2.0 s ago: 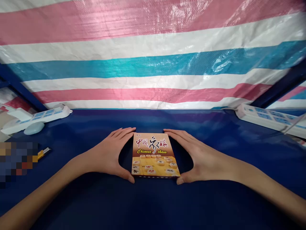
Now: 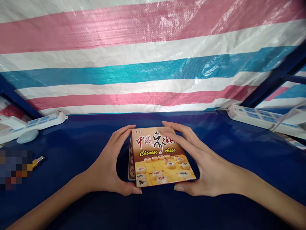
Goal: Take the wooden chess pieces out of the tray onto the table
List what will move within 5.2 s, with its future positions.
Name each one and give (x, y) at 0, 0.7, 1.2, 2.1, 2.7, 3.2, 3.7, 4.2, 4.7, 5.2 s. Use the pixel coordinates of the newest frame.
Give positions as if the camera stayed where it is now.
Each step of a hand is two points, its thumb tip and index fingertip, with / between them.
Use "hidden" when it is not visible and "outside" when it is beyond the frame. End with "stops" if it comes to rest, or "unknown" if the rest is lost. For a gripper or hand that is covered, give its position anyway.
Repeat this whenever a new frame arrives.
Chinese chess box lid: (161, 157) (188, 151) (190, 155) (186, 157) (188, 157) (188, 154) stops
red-marked wooden chess piece: (132, 171) (132, 171) (132, 171) (132, 171) (132, 171) (132, 171) (132, 171) (135, 171) (140, 170) (145, 170)
left hand: (141, 194)/(137, 131) (124, 138)/(125, 128) (127, 144)/(130, 140) (137, 191)/(140, 135) (137, 172)/(137, 133) (138, 178)/(134, 170) (137, 178)/(131, 171) (136, 175)/(132, 171) (142, 174)/(140, 166) (144, 175)/(145, 163)
right hand: (177, 189)/(166, 134) (211, 165)/(186, 126) (196, 171)/(173, 138) (192, 184)/(168, 141) (184, 169)/(169, 139) (170, 178)/(166, 170) (169, 177)/(166, 165) (169, 173)/(166, 165) (171, 176)/(167, 166) (167, 178)/(161, 163)

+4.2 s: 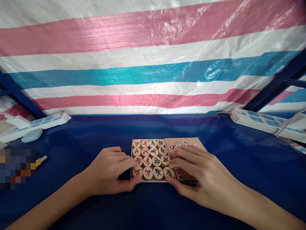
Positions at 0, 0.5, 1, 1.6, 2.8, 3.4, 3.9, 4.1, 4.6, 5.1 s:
red-marked wooden chess piece: (138, 172) (142, 171) (148, 171) (145, 169) (147, 170) (145, 166) (144, 168) (146, 169) (150, 170) (149, 168)
black-marked wooden chess piece: (169, 172) (167, 172) (167, 172) (162, 170) (159, 170) (157, 166) (161, 169) stops
left hand: (138, 176)/(134, 172) (143, 175)/(142, 167) (146, 177)/(147, 164) (142, 173)/(144, 165) (143, 172)/(147, 165) (142, 170)/(147, 159) (140, 170)/(149, 162) (142, 171)/(149, 162) (148, 174)/(151, 164) (151, 174)/(150, 162)
right hand: (171, 176)/(168, 167) (173, 178)/(169, 168) (169, 180)/(163, 165) (167, 179)/(158, 167) (166, 178)/(157, 165) (162, 172)/(155, 161) (164, 177)/(162, 164) (164, 179)/(159, 165) (164, 175)/(163, 164) (166, 176)/(163, 164)

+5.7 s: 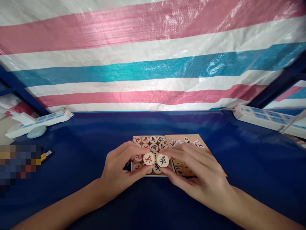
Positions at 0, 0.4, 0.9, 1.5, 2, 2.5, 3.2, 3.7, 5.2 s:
red-marked wooden chess piece: (149, 159) (148, 164) stops
black-marked wooden chess piece: (163, 160) (161, 164) stops
left hand: (149, 163)/(150, 154) (150, 168)/(150, 158) (149, 167)/(148, 158) (150, 169)/(148, 159) (149, 169)/(147, 160) stops
right hand: (167, 168)/(164, 154) (167, 171)/(162, 158) (165, 169)/(162, 157) (165, 171)/(160, 158) stops

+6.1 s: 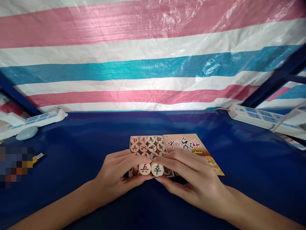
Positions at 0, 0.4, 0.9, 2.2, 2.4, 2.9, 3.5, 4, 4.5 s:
red-marked wooden chess piece: (144, 168) (145, 165) (146, 165) (146, 164) (146, 163) (146, 164) (146, 164) (146, 165) (146, 187)
black-marked wooden chess piece: (157, 169) (158, 166) (158, 164) (158, 163) (159, 162) (158, 163) (158, 163) (158, 163) (159, 186)
left hand: (149, 174)/(150, 163) (146, 171)/(150, 158) (143, 170)/(152, 156) (144, 169)/(148, 159) (145, 167)/(148, 158) (145, 169)/(148, 158) (144, 168)/(149, 158) (144, 170)/(148, 158) (151, 191)/(147, 176)
right hand: (164, 176)/(155, 162) (165, 174)/(158, 159) (165, 172)/(158, 157) (165, 170)/(159, 156) (165, 170)/(159, 156) (164, 171)/(158, 156) (164, 170)/(157, 157) (164, 170)/(158, 157) (161, 193)/(159, 178)

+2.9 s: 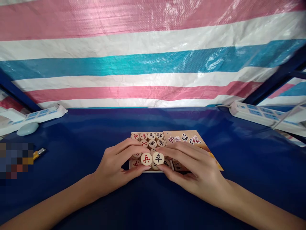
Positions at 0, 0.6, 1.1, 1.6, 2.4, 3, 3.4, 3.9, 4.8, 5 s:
red-marked wooden chess piece: (146, 159) (146, 159) (146, 160) (146, 181) stops
black-marked wooden chess piece: (158, 158) (158, 158) (158, 158) (158, 180) stops
red-marked wooden chess piece: hidden hidden hidden (146, 164) (146, 164) (146, 164) (146, 164) (146, 155) stops
black-marked wooden chess piece: (155, 166) (155, 166) (155, 166) (155, 166) (155, 166) (155, 166) (156, 163) (155, 154) stops
left hand: (145, 164)/(148, 153) (144, 163)/(149, 154) (143, 164)/(148, 154) (150, 185)/(147, 171) (149, 189)/(147, 164) (146, 170)/(141, 162) (145, 169)/(145, 160) (143, 158)/(146, 151) stops
right hand: (164, 165)/(158, 152) (164, 165)/(157, 152) (163, 165)/(158, 152) (161, 187)/(159, 172) (161, 186)/(172, 182) (160, 168)/(161, 163) (161, 168)/(160, 161) (162, 159)/(160, 152) (161, 162)/(159, 154) (162, 162)/(159, 152)

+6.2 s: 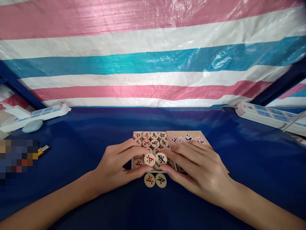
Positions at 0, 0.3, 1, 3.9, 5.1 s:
red-marked wooden chess piece: (150, 160) (150, 160) (150, 160) (139, 180) (139, 180)
black-marked wooden chess piece: (161, 159) (161, 160) (161, 161) (172, 181) (172, 181)
left hand: (148, 166)/(150, 153) (148, 166)/(149, 154) (149, 168)/(149, 155) (119, 178)/(119, 166) (141, 156)/(138, 148)

